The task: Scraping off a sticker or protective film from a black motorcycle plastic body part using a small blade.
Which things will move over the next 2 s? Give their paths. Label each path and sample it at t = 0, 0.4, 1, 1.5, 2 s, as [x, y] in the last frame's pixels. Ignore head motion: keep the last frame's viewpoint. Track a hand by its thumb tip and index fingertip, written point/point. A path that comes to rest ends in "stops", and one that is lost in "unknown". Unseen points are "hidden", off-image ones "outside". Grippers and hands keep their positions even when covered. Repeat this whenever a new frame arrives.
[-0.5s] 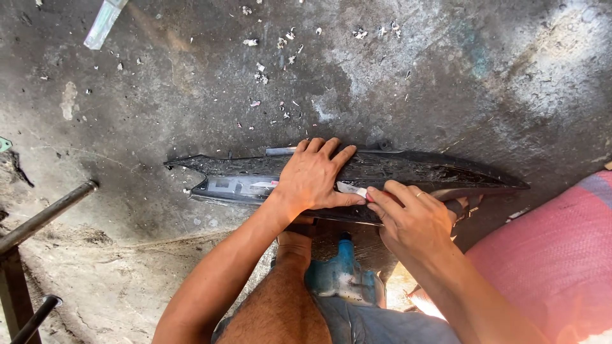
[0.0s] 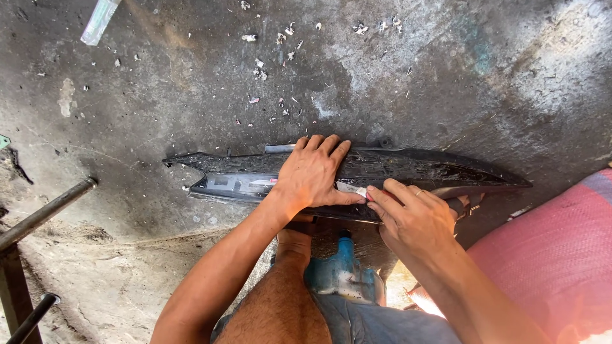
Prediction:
small blade with red handle: [361, 191] [361, 192] [363, 195] [368, 195] [395, 190]
left hand: [361, 202]/[345, 142] [362, 204]/[345, 142] [361, 206]/[344, 144] [365, 203]/[345, 144] [355, 176]/[345, 175]
right hand: [375, 203]/[368, 188] [371, 206]/[370, 193] [373, 204]/[371, 194] [372, 209]/[377, 197] [394, 202]/[398, 190]

